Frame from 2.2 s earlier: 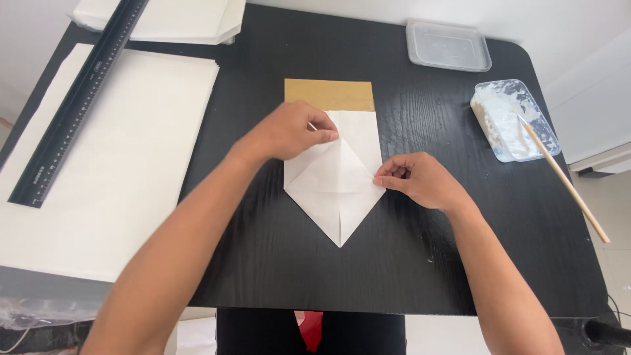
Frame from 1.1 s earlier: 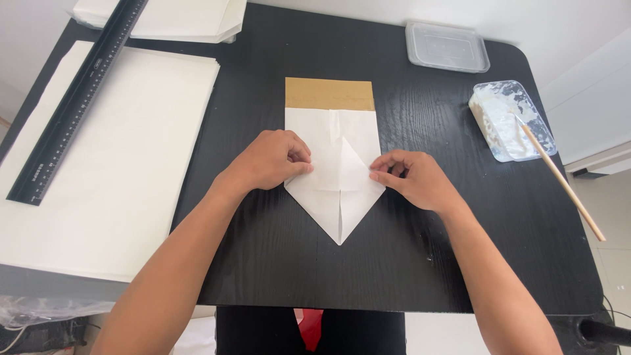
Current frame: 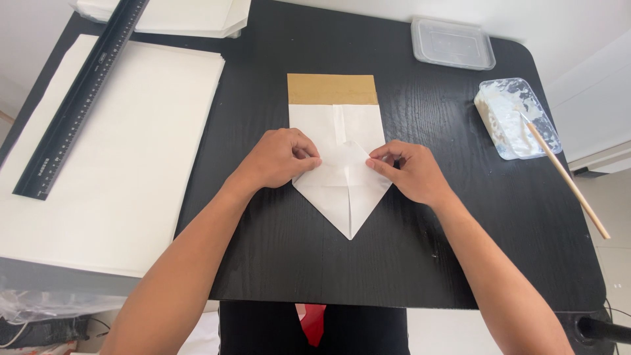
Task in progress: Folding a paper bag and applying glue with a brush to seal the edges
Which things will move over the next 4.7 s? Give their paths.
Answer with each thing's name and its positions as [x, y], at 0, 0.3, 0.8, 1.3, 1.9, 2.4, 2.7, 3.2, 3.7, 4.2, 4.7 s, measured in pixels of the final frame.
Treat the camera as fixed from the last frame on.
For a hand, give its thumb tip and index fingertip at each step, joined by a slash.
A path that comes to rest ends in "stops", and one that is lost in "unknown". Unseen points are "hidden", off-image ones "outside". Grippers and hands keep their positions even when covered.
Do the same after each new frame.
right hand: [371, 164]/[370, 158] [354, 141]/[352, 122] [318, 172]/[317, 164] [321, 164]/[321, 159] [337, 148]/[338, 143] [342, 133]/[342, 128] [369, 165]/[364, 147] [371, 170]/[367, 159] [372, 167]/[367, 158] [372, 165]/[369, 159] [368, 165]/[363, 157]

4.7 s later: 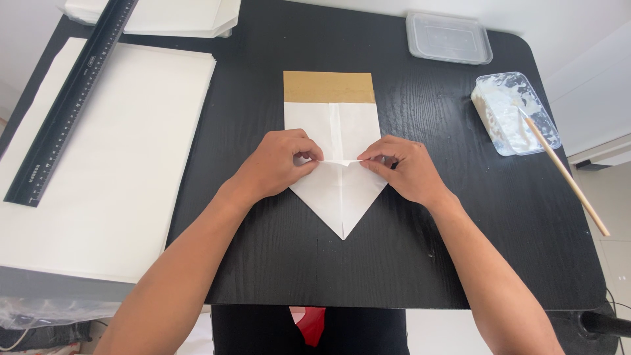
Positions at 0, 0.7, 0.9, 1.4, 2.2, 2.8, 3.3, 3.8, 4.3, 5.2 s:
left hand: [314, 165]/[321, 160] [314, 164]/[318, 155] [315, 164]/[319, 157] [315, 164]/[319, 157] [311, 165]/[312, 151] [309, 165]/[311, 152] [311, 167]/[314, 152] [313, 164]/[319, 157] [323, 164]/[329, 155] [319, 166]/[321, 157]
right hand: [364, 163]/[358, 156] [349, 165]/[344, 148] [331, 163]/[326, 150] [326, 162]/[324, 150] [321, 160]/[317, 155] [333, 151]/[335, 147] [341, 149]/[337, 133] [366, 166]/[359, 157] [365, 164]/[358, 155] [333, 147]/[331, 140]

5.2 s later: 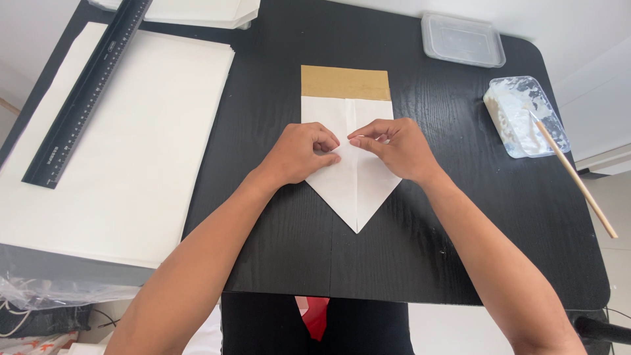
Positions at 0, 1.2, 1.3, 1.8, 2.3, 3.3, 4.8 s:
left hand: [336, 160]/[338, 151] [320, 158]/[323, 154] [322, 158]/[323, 154] [323, 157]/[327, 149] [335, 157]/[343, 153] [345, 160]/[348, 148] [327, 157]/[329, 151]
right hand: [351, 141]/[349, 134] [359, 148]/[358, 144] [361, 147]/[362, 144] [368, 156]/[368, 144] [377, 160]/[372, 154] [380, 159]/[376, 151] [374, 162]/[369, 151]

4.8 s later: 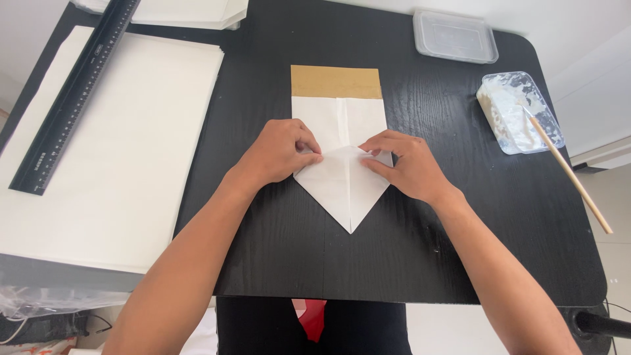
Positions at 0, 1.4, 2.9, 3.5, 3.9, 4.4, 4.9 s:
left hand: [319, 158]/[320, 152] [317, 160]/[320, 152] [313, 160]/[319, 155] [321, 158]/[326, 153] [333, 162]/[345, 153] [353, 158]/[356, 156] [356, 161]/[356, 159]
right hand: [366, 162]/[361, 151] [328, 160]/[325, 158] [357, 144]/[357, 141] [374, 160]/[367, 153] stops

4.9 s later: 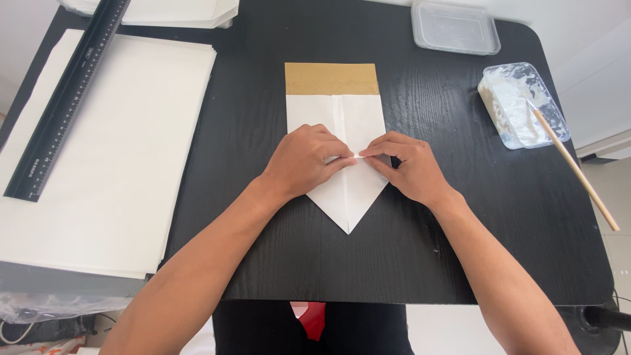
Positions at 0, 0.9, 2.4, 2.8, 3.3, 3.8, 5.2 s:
wooden-handled glue brush: [567, 160] [567, 160] [567, 160] [567, 160] [572, 163] [619, 87] [607, 108]
left hand: [350, 161]/[351, 159] [314, 162]/[324, 163] [331, 179]/[330, 187] [318, 172]/[332, 163] [315, 160]/[320, 164] [313, 162]/[321, 159] [316, 161]/[324, 157]
right hand: [369, 159]/[362, 155] [372, 162]/[363, 162] [375, 184]/[359, 182] [373, 185]/[356, 178] [527, 178]/[589, 167] outside outside

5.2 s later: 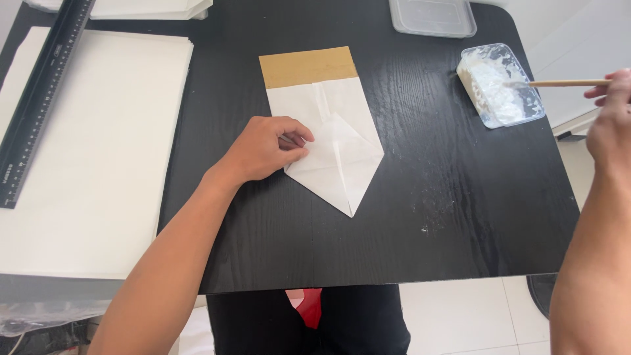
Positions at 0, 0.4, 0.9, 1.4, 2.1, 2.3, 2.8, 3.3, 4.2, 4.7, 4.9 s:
wooden-handled glue brush: [577, 83] [541, 109] [492, 160] [577, 96] [591, 97] [573, 98] [454, 195] [410, 202] [403, 203] [401, 201] [396, 210]
right hand: [625, 72]/[603, 80] [601, 118]/[585, 121] [511, 167]/[500, 158] [617, 100]/[600, 106] [602, 90]/[603, 91] [625, 104]/[616, 105] [449, 185]/[444, 183] [407, 196]/[409, 190] [400, 195]/[404, 193] [401, 193]/[404, 188] [391, 199]/[396, 195]

